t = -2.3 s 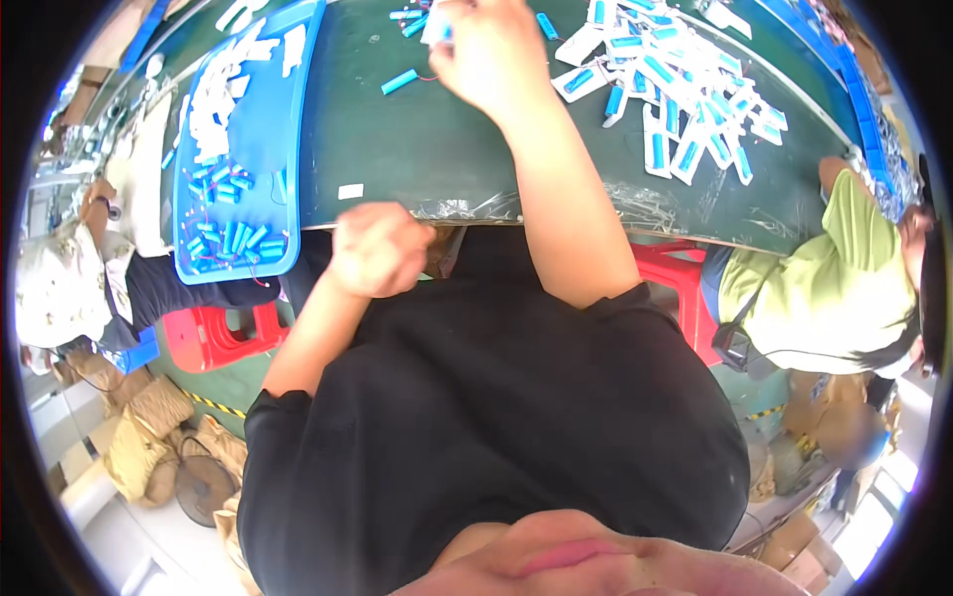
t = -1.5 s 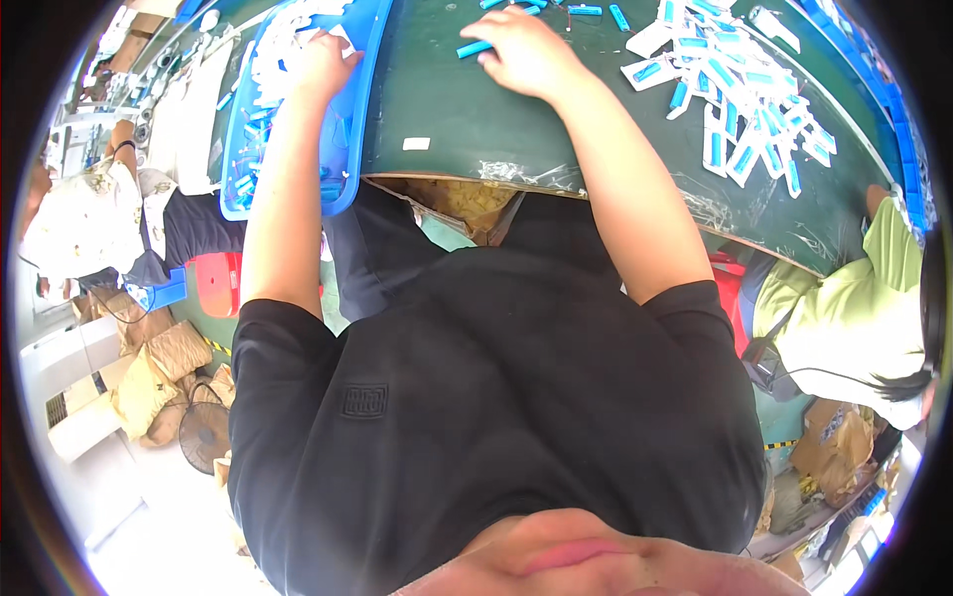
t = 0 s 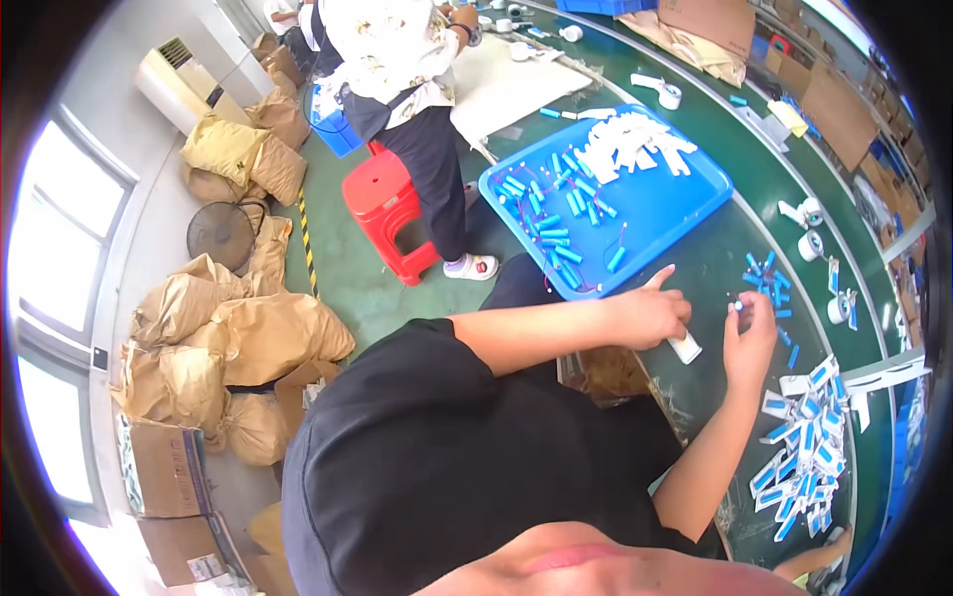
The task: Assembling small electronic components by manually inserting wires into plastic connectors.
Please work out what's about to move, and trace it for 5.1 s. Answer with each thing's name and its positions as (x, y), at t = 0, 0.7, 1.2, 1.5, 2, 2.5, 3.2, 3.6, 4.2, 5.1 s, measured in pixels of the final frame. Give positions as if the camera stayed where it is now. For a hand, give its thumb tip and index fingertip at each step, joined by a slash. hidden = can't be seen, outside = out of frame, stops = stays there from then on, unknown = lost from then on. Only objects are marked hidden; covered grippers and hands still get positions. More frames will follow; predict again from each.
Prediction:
blue battery with wires: (737, 305) (709, 323) (709, 321) (710, 321) (714, 322) (713, 321) (705, 330) (724, 324) (728, 327) (684, 333)
white plastic holder: (685, 347) (680, 351) (675, 358) (675, 360) (681, 357) (680, 358) (682, 357) (680, 359) (677, 352) (678, 329)
left hand: (657, 335)/(678, 333) (667, 351)/(669, 345) (665, 345)/(671, 342) (672, 346)/(673, 342) (672, 348)/(679, 339) (670, 348)/(680, 338) (675, 340)/(682, 338) (667, 342)/(676, 339) (667, 336)/(678, 337) (608, 374)/(607, 370)
right hand: (735, 311)/(744, 304) (707, 333)/(714, 321) (706, 331)/(713, 318) (706, 330)/(713, 318) (708, 329)/(713, 318) (707, 328)/(712, 318) (709, 338)/(713, 320) (718, 329)/(728, 314) (724, 329)/(732, 312) (688, 353)/(690, 331)

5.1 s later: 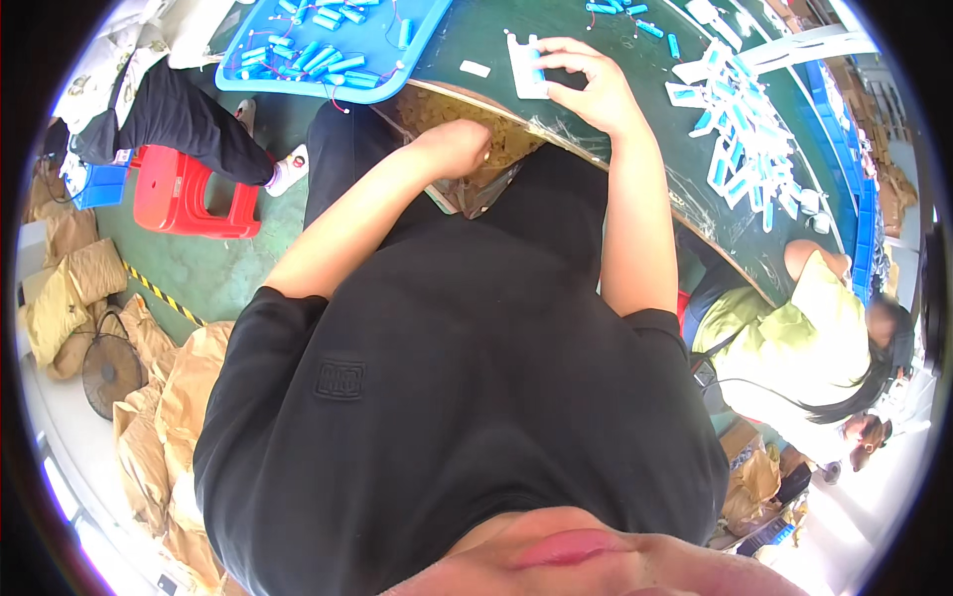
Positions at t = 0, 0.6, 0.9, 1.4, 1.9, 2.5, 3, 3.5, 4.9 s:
blue battery with wires: (536, 64) (540, 71) (552, 60) (555, 46) (778, 126) hidden hidden hidden hidden
white plastic holder: (526, 69) (531, 70) (549, 57) (553, 43) (777, 124) hidden hidden hidden hidden
white plastic holder: hidden hidden hidden hidden (569, 74) (568, 77) (567, 77) (569, 78) (566, 95)
blue battery with wires: hidden hidden hidden hidden hidden hidden (599, 12) (633, 1) (550, 34)
left hand: (481, 158)/(477, 157) (484, 172)/(491, 167) (444, 50)/(464, 40) outside (543, 97)/(557, 77) (549, 87)/(558, 83) (550, 87)/(554, 82) (551, 88)/(554, 82) (548, 100)/(550, 96)
right hand: (554, 86)/(541, 63) (537, 100)/(537, 76) (543, 89)/(545, 63) (545, 72)/(557, 50) (763, 108)/(783, 112) (607, 16)/(608, 11) (604, 18)/(605, 9) outside (561, 40)/(541, 19)

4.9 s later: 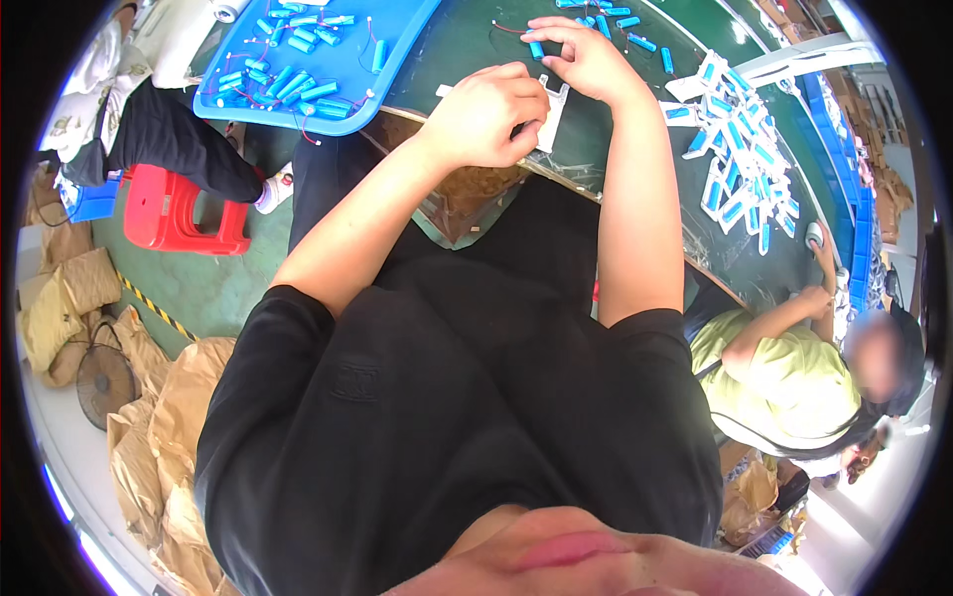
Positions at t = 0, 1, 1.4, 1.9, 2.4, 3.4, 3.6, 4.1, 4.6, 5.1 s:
white plastic holder: (551, 118) (534, 110) (530, 113) (535, 118) (540, 123) (534, 101) (531, 107) (526, 104) (518, 103) (532, 92)
blue battery with wires: (536, 49) (543, 35) (536, 35) (592, 69) (627, 267) (617, 92) (603, 89) (589, 95) (535, 103) (535, 94)
left hand: (531, 124)/(533, 120) (509, 114)/(508, 110) (502, 107)/(507, 103) (519, 114)/(522, 109) (528, 99)/(528, 94) (530, 87)/(528, 74) (523, 84)/(519, 73) (505, 66)/(500, 61) (475, 144)/(476, 141) (449, 160)/(446, 157)
right hand: (548, 56)/(526, 34) (542, 41)/(529, 25) (532, 39)/(522, 25) (588, 73)/(572, 53) (621, 323)/(622, 236) (629, 114)/(637, 93) (601, 94)/(599, 79) (580, 103)/(586, 82) (547, 123)/(531, 100) (531, 120)/(537, 92)

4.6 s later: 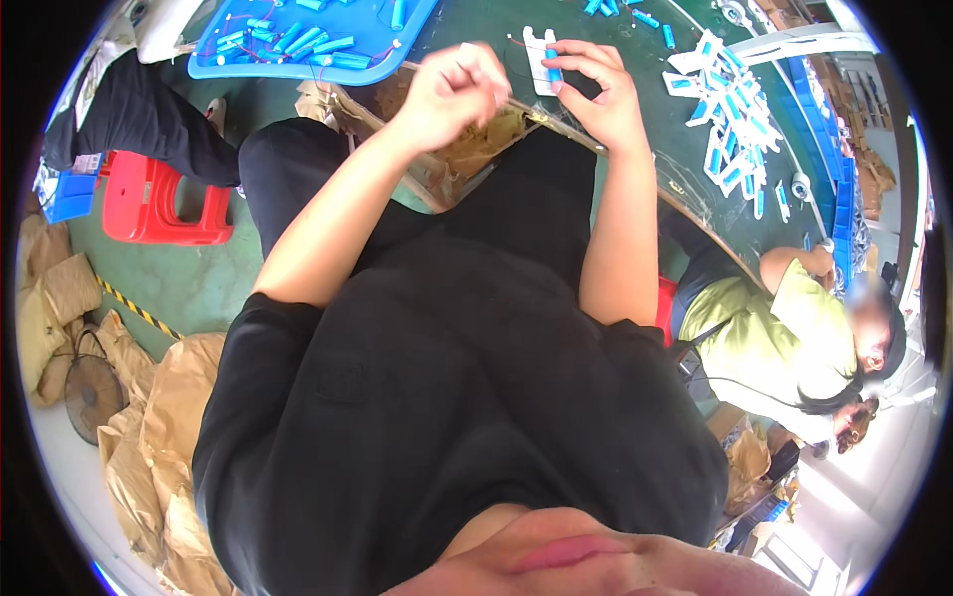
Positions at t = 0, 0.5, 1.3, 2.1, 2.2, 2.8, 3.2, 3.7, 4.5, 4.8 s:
white plastic holder: (541, 63) (558, 52) hidden hidden hidden hidden hidden hidden hidden hidden
white plastic holder: hidden hidden hidden hidden outside outside (535, 36) (532, 35) (539, 55) (539, 55)
blue battery with wires: hidden hidden hidden (599, 8) (599, 8) (600, 9) (601, 10) (629, 4) (614, 13) (602, 8)
blue battery with wires: hidden hidden hidden (611, 4) (611, 4) (611, 4) (611, 4) (611, 4) (585, 5) outside
left hand: (498, 100)/(501, 96) (450, 128)/(447, 125) (456, 146)/(452, 146) outside outside outside (538, 72)/(534, 57) (537, 73)/(533, 62) (592, 19)/outside (577, 3)/outside
right hand: (562, 86)/(549, 63) (549, 81)/(557, 55) (725, 32)/(743, 28) (584, 4)/outside outside outside (589, 10)/outside outside outside outside

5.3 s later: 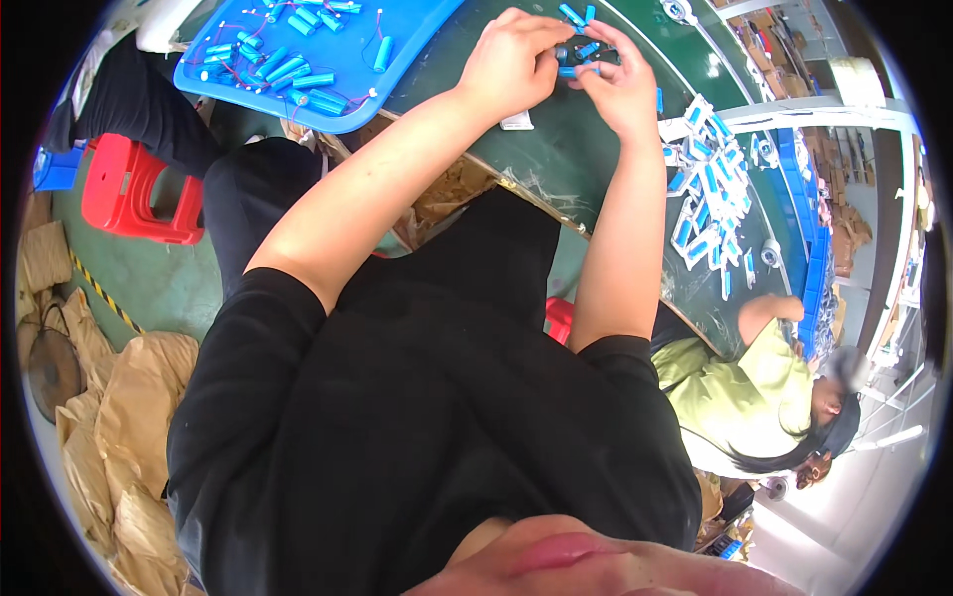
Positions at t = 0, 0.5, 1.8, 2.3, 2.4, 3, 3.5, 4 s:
blue battery with wires: (570, 72) (582, 42) (574, 40) (531, 63) (539, 66) (566, 48) (565, 83) (587, 104)
blue battery with wires: (561, 54) (564, 82) stops
left hand: (553, 51)/(568, 33) (556, 52)/(555, 21) (532, 46)/(535, 45) (494, 104)/(497, 104) (493, 103)/(496, 102) (487, 108)/(490, 105) (496, 111)/(503, 107) (499, 114)/(502, 111)
right hand: (583, 71)/(591, 26) (591, 50)/(608, 24) (565, 53)/(568, 34) (536, 75)/(532, 56) (541, 76)/(539, 58) (569, 54)/(576, 40) (570, 92)/(577, 75) (569, 98)/(582, 85)

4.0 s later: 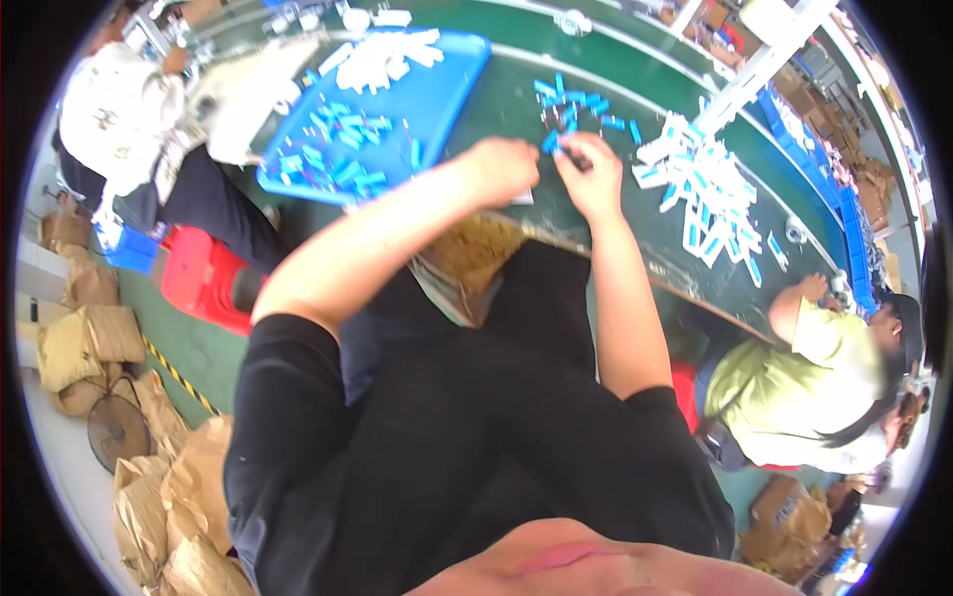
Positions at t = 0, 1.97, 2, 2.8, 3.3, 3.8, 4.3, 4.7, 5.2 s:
white plastic holder: (523, 195) (671, 164) (687, 168) hidden hidden hidden hidden hidden hidden
blue battery with wires: (572, 153) (673, 169) (689, 171) hidden hidden hidden hidden hidden hidden
left hand: (510, 182)/(513, 179) (462, 270)/(465, 264) (461, 270)/(464, 265) (476, 275)/(478, 270) (453, 273)/(454, 276) (463, 276)/(460, 273) (448, 270)/(447, 272) (481, 255)/(475, 254) (524, 294)/(524, 285)
right hand: (557, 153)/(562, 139) (641, 165)/(651, 145) (667, 167)/(679, 150) (674, 338)/(551, 268) (601, 400)/(309, 427) (501, 473)/(287, 523) (613, 465)/(476, 469) (549, 360)/(460, 362) (547, 156)/(556, 127)

